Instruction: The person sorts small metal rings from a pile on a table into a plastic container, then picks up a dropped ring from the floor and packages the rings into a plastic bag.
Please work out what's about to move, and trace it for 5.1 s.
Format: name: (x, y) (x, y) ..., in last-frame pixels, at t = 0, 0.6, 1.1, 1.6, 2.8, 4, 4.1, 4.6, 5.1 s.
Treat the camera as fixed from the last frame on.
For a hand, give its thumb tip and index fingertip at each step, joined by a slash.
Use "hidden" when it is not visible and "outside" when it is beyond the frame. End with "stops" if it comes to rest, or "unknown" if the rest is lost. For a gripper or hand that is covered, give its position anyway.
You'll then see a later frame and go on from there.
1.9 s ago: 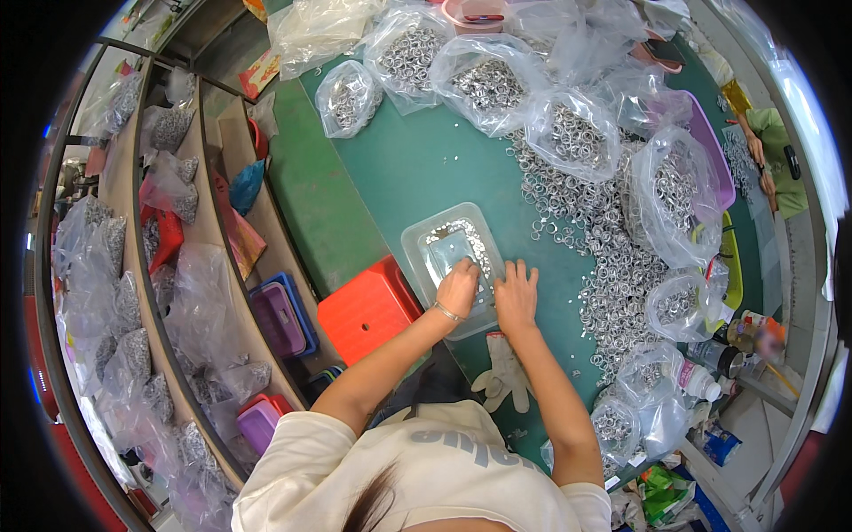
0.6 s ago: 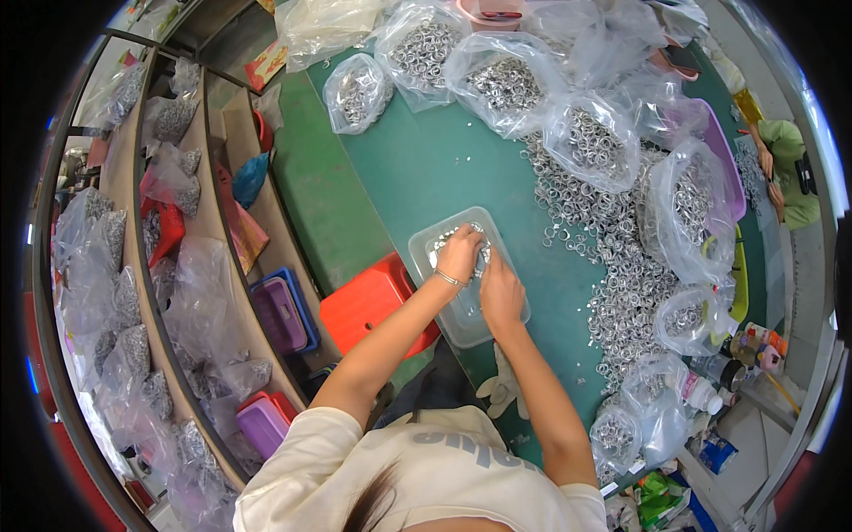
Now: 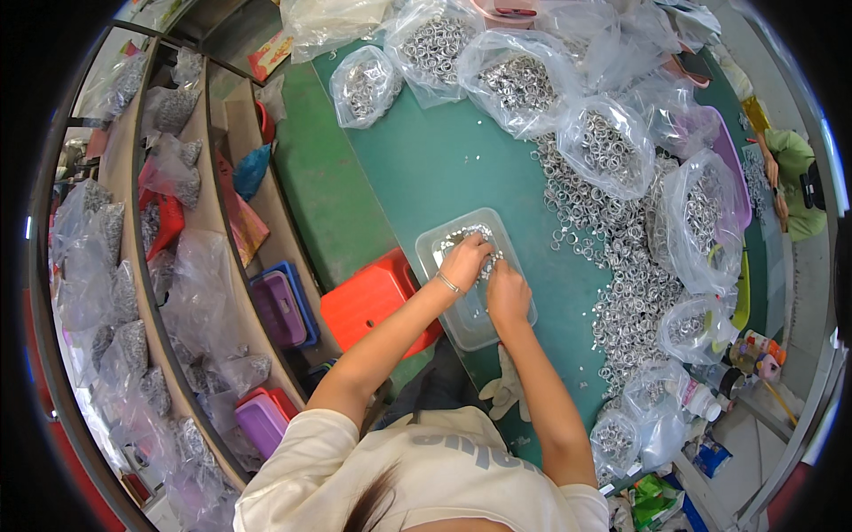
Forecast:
clear plastic container: (475, 278) (477, 279) (480, 276) (483, 275) (480, 272) (417, 300) (406, 307) (385, 332) (409, 341)
white work glove with red cuff: (506, 388) (506, 388) (506, 388) (506, 388) (506, 388) (576, 357) (557, 345) (593, 338) (591, 363)
left hand: (486, 257)/(489, 251) (470, 256)/(473, 260) (478, 235)/(475, 230) (475, 255)/(481, 256) (430, 304)/(412, 279) (377, 310)/(377, 293) (369, 318)/(368, 301) (355, 345)/(353, 332) (378, 350)/(376, 336)
right hand: (496, 273)/(498, 270) (493, 270)/(495, 264) (499, 266)/(502, 265) (503, 274)/(507, 270) (760, 230)/(766, 223) (567, 354)/(583, 340) (556, 350)/(571, 333) (587, 341)/(609, 328) (579, 362)/(603, 349)

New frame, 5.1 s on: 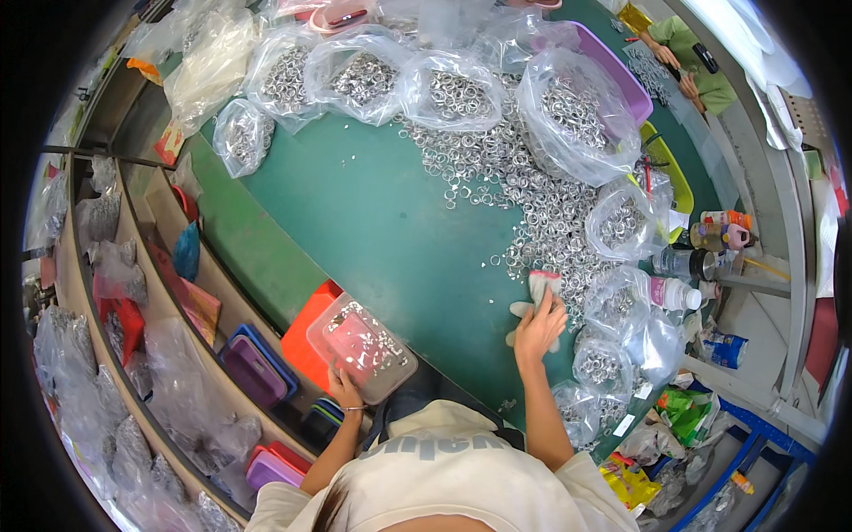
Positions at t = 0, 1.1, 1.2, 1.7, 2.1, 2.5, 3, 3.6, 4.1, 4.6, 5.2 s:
clear plastic container: (362, 348) (384, 352) (379, 352) (310, 333) (510, 321) (659, 334) (660, 274) (686, 299) stops
white work glove with red cuff: (539, 303) (539, 318) (539, 318) (539, 309) (620, 418) (615, 435) (629, 411) (648, 359) stops
left hand: (341, 369)/(335, 356) (361, 361)/(354, 347) (355, 362)/(348, 349) (294, 355)/(288, 341) (466, 326)/(469, 297) (655, 320)/(658, 309) (664, 260)/(664, 247) (659, 400)/(668, 379) (607, 513)/(626, 503) (618, 476)/(616, 473) (660, 416)/(655, 401)
right hand: (529, 307)/(547, 286) (431, 327)/(429, 317) (474, 320)/(481, 307) (543, 325)/(551, 319) (631, 425)/(631, 414) (626, 434)/(621, 429) (634, 407)/(637, 400) (635, 442)/(648, 433) (619, 489)/(619, 474) (626, 477)/(630, 469) (660, 416)/(658, 413)

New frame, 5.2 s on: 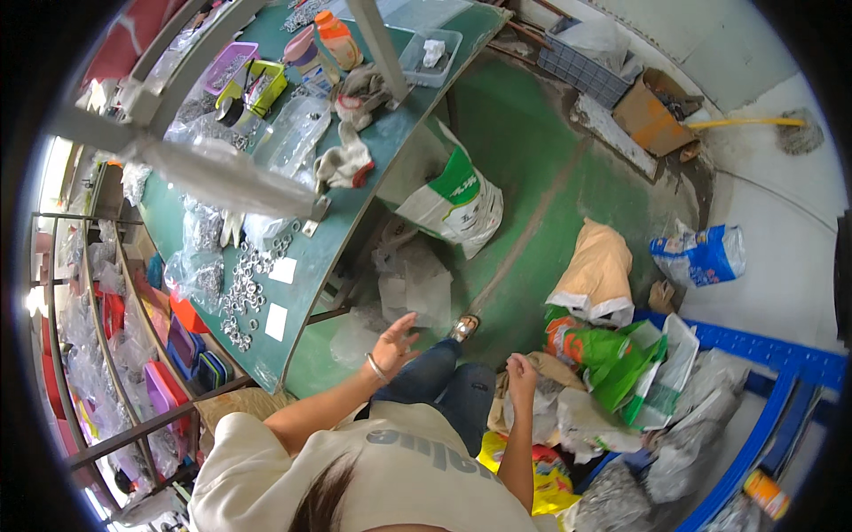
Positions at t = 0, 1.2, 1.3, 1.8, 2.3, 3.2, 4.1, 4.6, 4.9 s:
left hand: (412, 338)/(414, 316) (505, 169)/(491, 161) (501, 179)/(488, 176) (484, 186)/(477, 190) (441, 180)/(431, 179) (441, 170)/(436, 172) (459, 165)/(449, 168) (453, 168)/(447, 164) (446, 206)/(441, 207)
right hand: (508, 362)/(510, 357) (559, 100)/(557, 101) (557, 97)/(555, 99) (541, 96)/(538, 96) (541, 84)/(536, 84) stops

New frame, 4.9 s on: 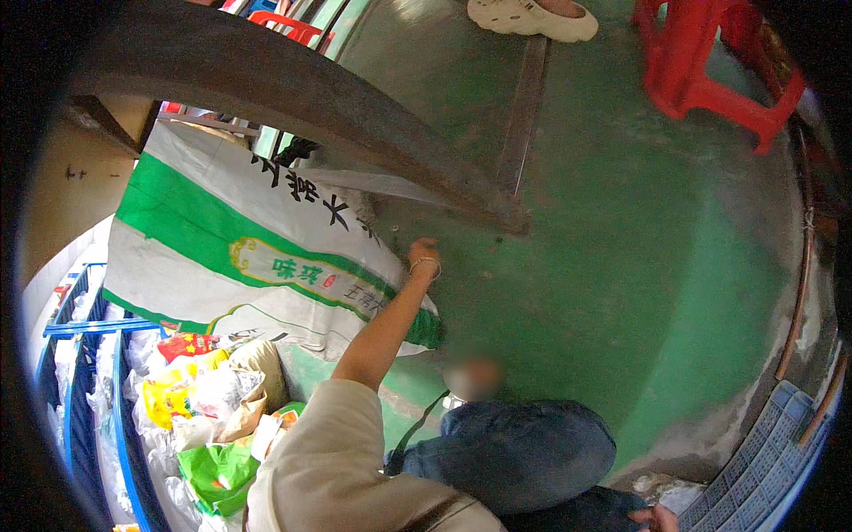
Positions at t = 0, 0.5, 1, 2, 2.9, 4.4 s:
left hand: (431, 254)/(433, 245) (404, 225)/(396, 233) (406, 206)/(405, 204) (416, 202)/(421, 205) (538, 268)/(535, 279) unknown
right hand: (644, 530)/(658, 502) (652, 528)/(663, 505) (649, 530)/(674, 508) (644, 525)/(668, 497) outside/(639, 508) unknown

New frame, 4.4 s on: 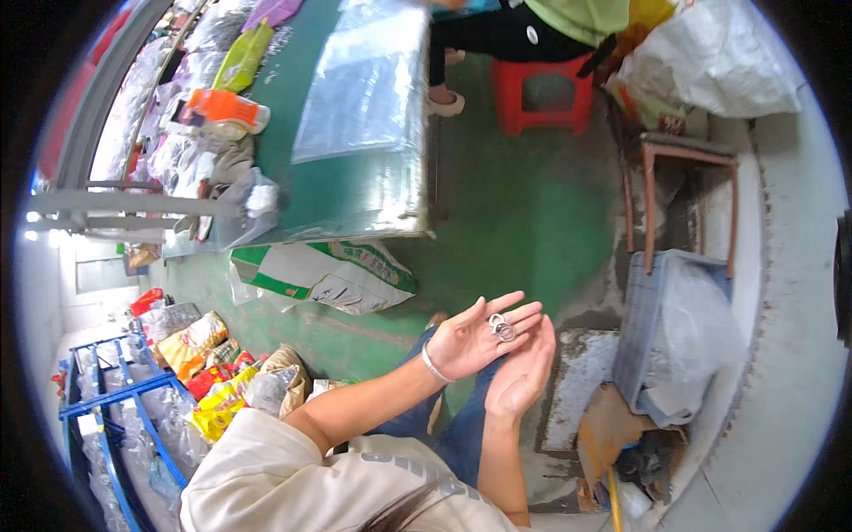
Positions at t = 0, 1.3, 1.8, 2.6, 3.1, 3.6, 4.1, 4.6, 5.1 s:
handful of metal rings: (501, 326) (152, 399) (170, 381) (197, 313) hidden hidden hidden hidden hidden
left hand: (479, 294)/(519, 291) (149, 403)/(143, 376) (167, 379)/(163, 362) (189, 311)/(199, 299) (236, 384)/(247, 379) (291, 439)/(292, 438) (282, 428)/(286, 425) (223, 372)/(228, 369) (202, 341)/(207, 339)
right hand: (550, 347)/(540, 316) (152, 398)/(150, 393) (151, 338)/(154, 337) (192, 305)/(196, 305) (231, 108)/(239, 100) (274, 80)/(283, 70) (230, 136)/(235, 143) (176, 251)/(180, 249) (149, 240)/(153, 237)

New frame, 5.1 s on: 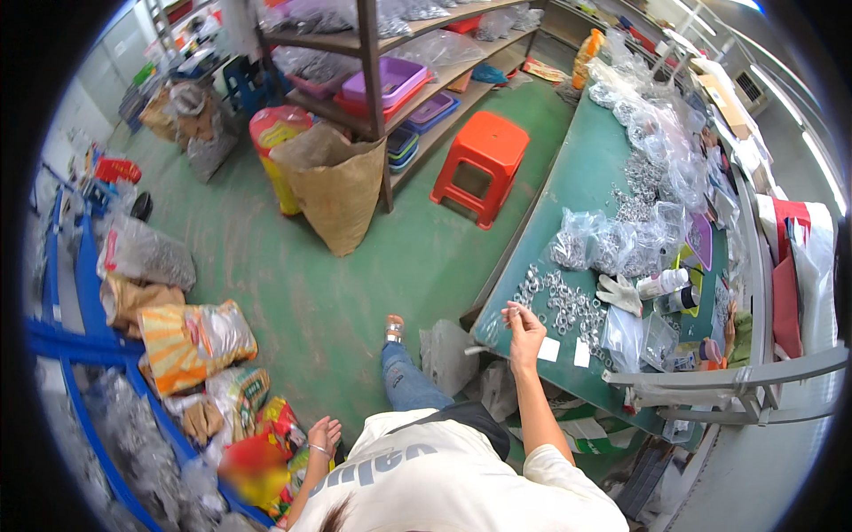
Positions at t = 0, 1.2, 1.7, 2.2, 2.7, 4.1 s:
lime green basket of metal parts: (690, 282) (690, 282) (690, 282) (690, 282) (690, 282) (663, 316)
left hand: (327, 420)/(330, 415) (521, 158)/(522, 172) (548, 163)/(552, 169) (583, 171)/(582, 175) (592, 188)/(602, 196) (603, 175)/(602, 179)
right hand: (515, 309)/(510, 303) (524, 157)/(533, 156) (554, 189)/(557, 192) (572, 203)/(574, 206) (617, 218)/(617, 219) (672, 322)/(667, 327)

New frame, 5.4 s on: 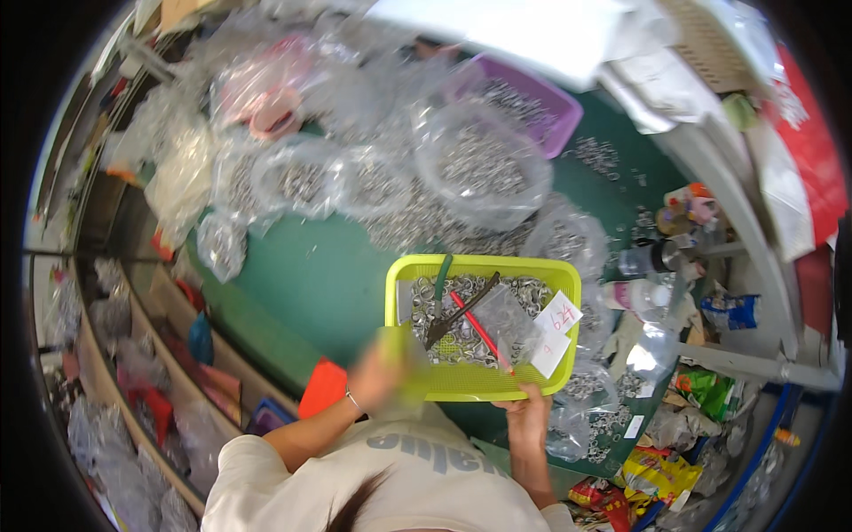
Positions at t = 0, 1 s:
lime green basket of metal parts: (482, 327) (414, 341)
left hand: (402, 366)/(403, 350) (356, 354)/(358, 332)
right hand: (525, 382)/(520, 368) (395, 340)/(388, 322)

